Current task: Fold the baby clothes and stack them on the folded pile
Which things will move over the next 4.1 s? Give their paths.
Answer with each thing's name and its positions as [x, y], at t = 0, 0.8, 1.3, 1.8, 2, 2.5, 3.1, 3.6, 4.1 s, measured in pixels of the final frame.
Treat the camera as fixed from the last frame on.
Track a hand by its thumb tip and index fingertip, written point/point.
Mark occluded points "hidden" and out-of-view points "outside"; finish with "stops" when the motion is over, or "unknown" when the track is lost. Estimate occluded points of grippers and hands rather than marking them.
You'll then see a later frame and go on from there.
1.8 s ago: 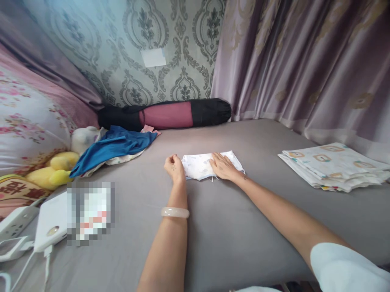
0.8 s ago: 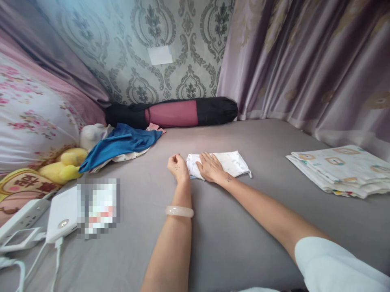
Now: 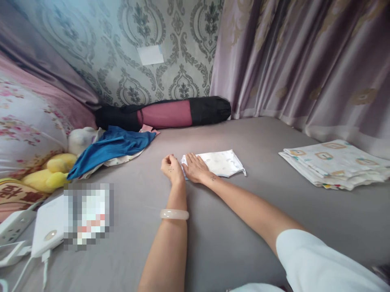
left hand: [171, 157]/[173, 155] [173, 154]/[176, 152] [196, 163]/[199, 155] [202, 162]/[201, 156] [205, 164]/[204, 159] [207, 163]/[204, 157] [204, 161]/[201, 156] [207, 162]/[202, 157] [211, 166]/[209, 158]
right hand: [183, 164]/[187, 155] [185, 161]/[185, 153] [199, 164]/[197, 156] [210, 160]/[211, 152] [211, 161]/[211, 154] [217, 159]/[219, 151] [221, 158]/[225, 151] [220, 158]/[223, 150] [214, 163]/[213, 155]

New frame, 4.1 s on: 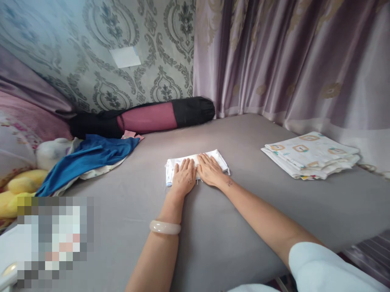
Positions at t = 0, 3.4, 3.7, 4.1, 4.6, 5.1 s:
white baby garment: [196, 165] [298, 142] [305, 142] [307, 143] [298, 148] [291, 150]
left hand: [196, 168]/[194, 160] [281, 144]/[277, 148] [290, 147]/[287, 150] [291, 147]/[289, 151] [285, 153]/[283, 158] [212, 158]/[209, 159]
right hand: [199, 165]/[198, 156] [337, 127]/[331, 129] [344, 127]/[335, 126] [344, 127]/[335, 130] [334, 137]/[330, 136] [323, 134]/[321, 135]

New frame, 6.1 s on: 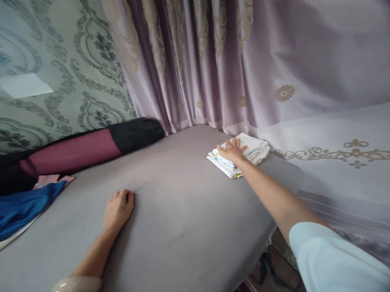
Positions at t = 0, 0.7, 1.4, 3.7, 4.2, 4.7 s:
blue Pepsi T-shirt: [23, 207] [23, 207] [23, 207] [56, 192] [113, 184] [115, 193]
left hand: [132, 194]/[131, 196] [132, 193]/[133, 195] [127, 191]/[130, 191] [13, 187]/[5, 190] [94, 167]/[93, 168] unknown
right hand: [219, 145]/[227, 141] [221, 147]/[226, 146] [151, 183]/[158, 174] [143, 190]/[146, 181] [136, 176]/[136, 169] [134, 179]/[130, 173]

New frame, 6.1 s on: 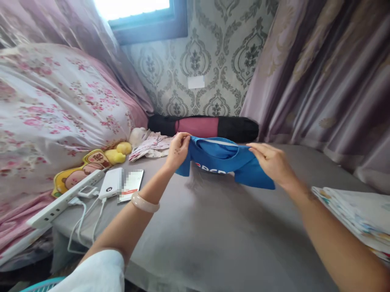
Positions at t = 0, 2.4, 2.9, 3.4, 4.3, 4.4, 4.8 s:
blue Pepsi T-shirt: [218, 160] [225, 129] [228, 118] [238, 136] [235, 128] [234, 125] [232, 134]
left hand: [191, 140]/[193, 138] [204, 83]/[205, 83] [205, 89]/[205, 89] [216, 95]/[210, 95] [210, 87]/[209, 85] [211, 88]/[209, 84] [199, 88]/[201, 84]
right hand: [251, 150]/[245, 146] [277, 86]/[272, 90] [275, 85]/[274, 90] [278, 90]/[281, 95] [289, 75]/[281, 80] [293, 74]/[285, 77] [304, 84]/[296, 86]

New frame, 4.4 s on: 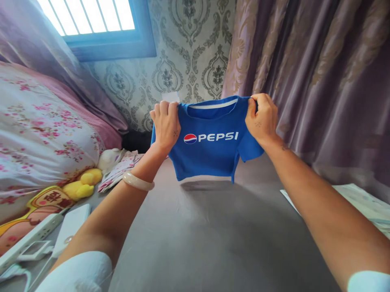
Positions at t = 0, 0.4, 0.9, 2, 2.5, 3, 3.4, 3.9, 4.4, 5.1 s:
blue Pepsi T-shirt: [208, 144] [207, 155] [211, 208] [211, 211] [209, 212] [209, 211] [208, 210] [208, 206] [209, 208] [210, 204]
left hand: [181, 111]/[179, 107] [166, 116]/[170, 110] [167, 133]/[169, 131] [187, 164]/[188, 165] [190, 166]/[190, 167] [192, 164]/[192, 164] [186, 167]/[182, 170] [180, 170]/[175, 170] [180, 168]/[172, 170] [167, 169]/[164, 176]
right hand: [250, 98]/[245, 99] [259, 110]/[254, 109] [246, 131]/[244, 132] [223, 162]/[225, 164] [219, 165]/[219, 166] [216, 164]/[217, 164] [223, 162]/[228, 169] [242, 167]/[243, 168] [241, 168]/[244, 167] [247, 167]/[247, 173]

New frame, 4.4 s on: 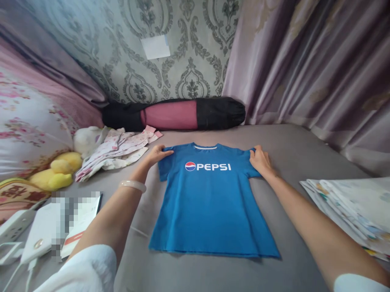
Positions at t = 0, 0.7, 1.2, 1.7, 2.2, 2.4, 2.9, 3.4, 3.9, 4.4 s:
left hand: [174, 151]/[165, 153] [159, 153]/[156, 161] [164, 172]/[160, 177] [164, 201]/[156, 212] [160, 221]/[149, 234] [165, 219]/[159, 215] [227, 223]/[225, 201] [186, 186]/[180, 178] [242, 183]/[237, 170] [234, 155]/[229, 148]
right hand: [251, 151]/[254, 148] [259, 151]/[258, 157] [257, 199]/[262, 209] [256, 222]/[270, 233] [259, 227]/[275, 239] [260, 226]/[276, 239] [228, 220]/[224, 198] [237, 209]/[238, 193] [254, 205]/[254, 203] [252, 208]/[254, 216]

